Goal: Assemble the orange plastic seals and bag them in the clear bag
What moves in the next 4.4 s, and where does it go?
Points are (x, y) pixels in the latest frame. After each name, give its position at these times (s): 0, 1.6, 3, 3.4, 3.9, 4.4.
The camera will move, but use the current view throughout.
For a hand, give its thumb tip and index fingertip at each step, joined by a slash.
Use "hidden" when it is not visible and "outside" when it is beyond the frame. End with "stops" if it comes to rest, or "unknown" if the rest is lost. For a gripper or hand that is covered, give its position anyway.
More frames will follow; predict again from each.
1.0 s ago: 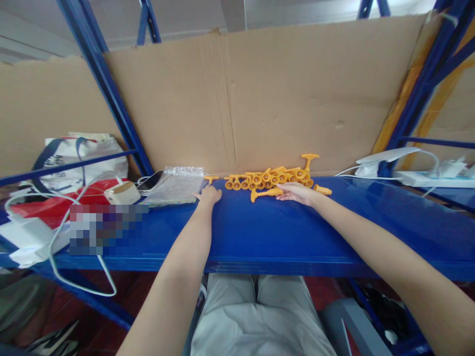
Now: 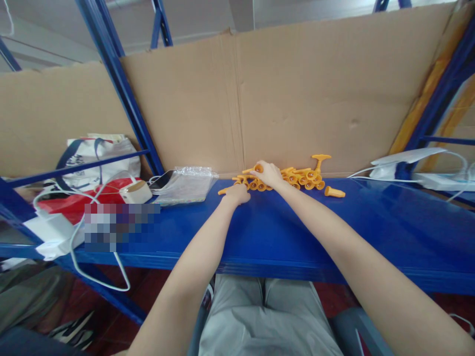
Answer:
orange T-handle with metal screw: (226, 190) (236, 182) (257, 196) (258, 196) (261, 197) (266, 197)
orange plastic seal sleeve: (335, 192) (325, 194) (293, 193) (291, 194) (286, 193) (284, 195)
left hand: (245, 195)/(244, 194) (240, 192)/(237, 187) (251, 201)/(249, 201) (253, 201)/(251, 200) (255, 201)/(254, 200) (260, 200)/(262, 197)
right hand: (250, 171)/(255, 168) (317, 197)/(321, 195) (291, 197)/(286, 192) (290, 196)/(290, 194) (290, 195)/(283, 187) (285, 195)/(280, 186)

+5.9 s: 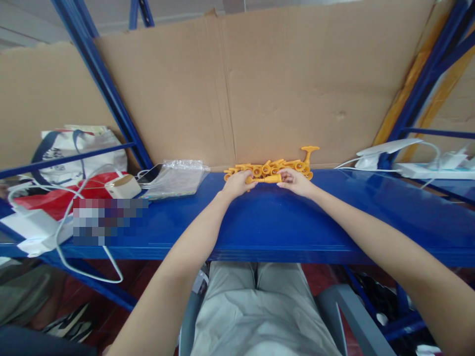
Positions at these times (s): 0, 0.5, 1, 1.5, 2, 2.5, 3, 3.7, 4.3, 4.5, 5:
orange T-handle with metal screw: (256, 180) (257, 179) (257, 179) (257, 178) (258, 179) (259, 178) (257, 177) (259, 177) (249, 152) (233, 156) (236, 165)
orange plastic seal sleeve: (274, 179) (274, 178) (274, 178) (274, 177) (276, 177) (276, 178) (275, 176) (276, 176) (267, 153) (244, 157) (240, 171)
left hand: (255, 182)/(252, 179) (255, 182)/(252, 177) (257, 181)/(253, 176) (257, 181)/(254, 176) (259, 182)/(256, 176) (259, 182)/(256, 176) (258, 181)/(254, 175) (259, 180)/(257, 171) (233, 182)/(234, 173) stops
right hand: (276, 184)/(276, 175) (274, 176)/(279, 183) (273, 179)/(276, 177) (275, 175)/(276, 177) (277, 168)/(280, 184) (276, 171)/(280, 185) (275, 181)/(275, 172) (277, 170)/(281, 176) (259, 159)/(266, 151) (241, 161)/(243, 154) (246, 174)/(241, 163)

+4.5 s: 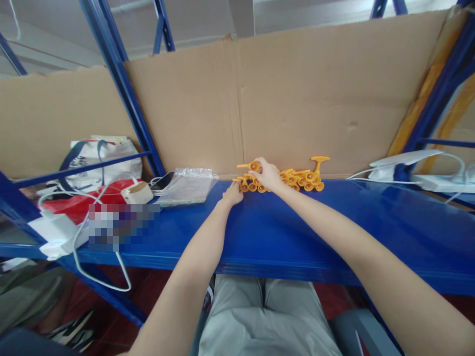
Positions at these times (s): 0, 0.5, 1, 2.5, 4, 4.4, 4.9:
orange T-handle with metal screw: (244, 166) (246, 174) (250, 175) (246, 178) (246, 178) (246, 178) hidden
orange plastic seal sleeve: (255, 166) (249, 180) (246, 182) (247, 183) (247, 183) (247, 183) hidden
clear plastic bag with colorful header: (188, 186) (188, 186) (188, 186) (188, 186) (195, 184) (239, 154) (258, 184)
orange T-handled plastic seal: hidden hidden hidden hidden (279, 168) (296, 158) (301, 174)
left hand: (241, 191)/(242, 181) (242, 191)/(242, 181) (243, 192)/(244, 182) (223, 194)/(217, 191) (206, 191)/(208, 185) (227, 179)/(238, 165) (241, 198)/(249, 200)
right hand: (250, 171)/(252, 163) (255, 182)/(250, 172) (251, 184)/(244, 178) (250, 183)/(244, 180) (289, 177)/(284, 167) (303, 167)/(304, 158) (308, 170)/(312, 166)

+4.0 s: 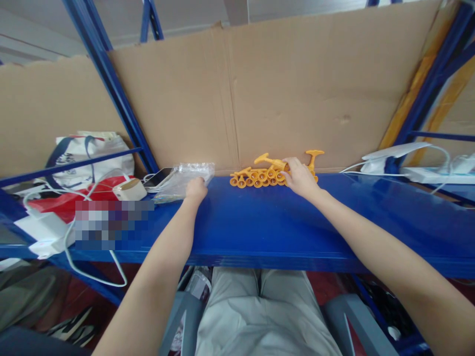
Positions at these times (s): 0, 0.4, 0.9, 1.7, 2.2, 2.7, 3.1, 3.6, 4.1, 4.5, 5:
clear plastic bag with colorful header: (189, 180) (231, 148) (252, 179) (248, 186) (248, 185) (246, 185) (242, 185) (239, 187) (244, 185) (246, 185) (249, 187)
orange T-handled plastic seal: (273, 162) (290, 153) (294, 168) (283, 173) (288, 185) (283, 186) (284, 187) (289, 185) (280, 183) (272, 186) (267, 186)
left hand: (201, 187)/(203, 181) (222, 174)/(232, 160) (236, 193)/(244, 195) (240, 195)/(244, 194) (240, 195)/(244, 194) (238, 193)/(243, 191) (262, 196)/(257, 200) (274, 199)/(264, 204) (270, 188)/(266, 193) (261, 177)/(261, 181) (223, 185)/(217, 180)
right hand: (283, 171)/(278, 162) (296, 162)/(298, 152) (302, 164)/(305, 160) (291, 167)/(297, 164) (290, 175)/(294, 174) (289, 179)/(290, 177) (289, 179)/(291, 178) (294, 177)/(294, 176) (286, 176)/(288, 175) (276, 191)/(278, 181) (273, 191)/(278, 182)

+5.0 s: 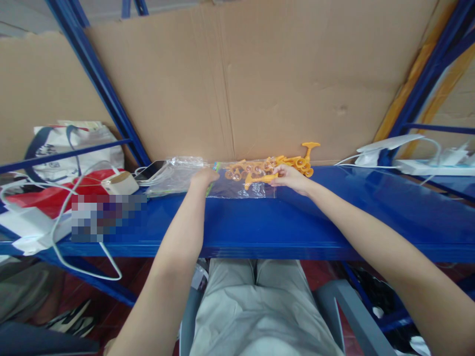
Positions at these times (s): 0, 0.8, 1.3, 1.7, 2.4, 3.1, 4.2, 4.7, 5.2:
clear plastic bag with colorful header: (243, 180) (272, 173) (268, 178) (263, 181) (259, 184) (261, 186) stops
orange T-handled plastic seal: (262, 179) (262, 176) (260, 180) (255, 185) (249, 190) (246, 195) stops
orange T-handled plastic seal: hidden hidden hidden hidden hidden hidden (304, 154) (293, 174) (275, 179)
left hand: (217, 178)/(211, 174) (245, 177)/(251, 165) stops
right hand: (268, 184)/(273, 174) (270, 177)/(275, 170) (269, 184)/(272, 176) (267, 189)/(266, 182) (267, 187)/(266, 184) (274, 185)/(269, 184) (306, 153)/(306, 147) (298, 165)/(300, 165) (281, 177)/(281, 176)

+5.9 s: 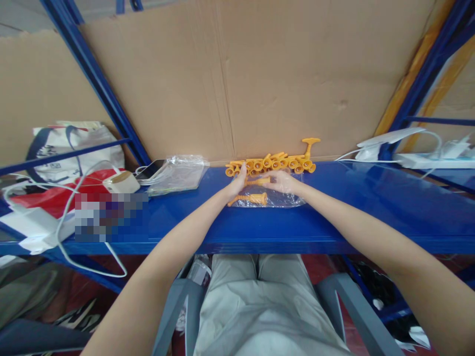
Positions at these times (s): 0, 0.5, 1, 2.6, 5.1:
orange T-handled plastic seal: hidden hidden (299, 160) (314, 139) (258, 182)
right hand: (261, 184)/(258, 181) (262, 185)/(259, 179) (302, 155)/(296, 156) (310, 144)/(316, 131) (268, 184)/(269, 188)

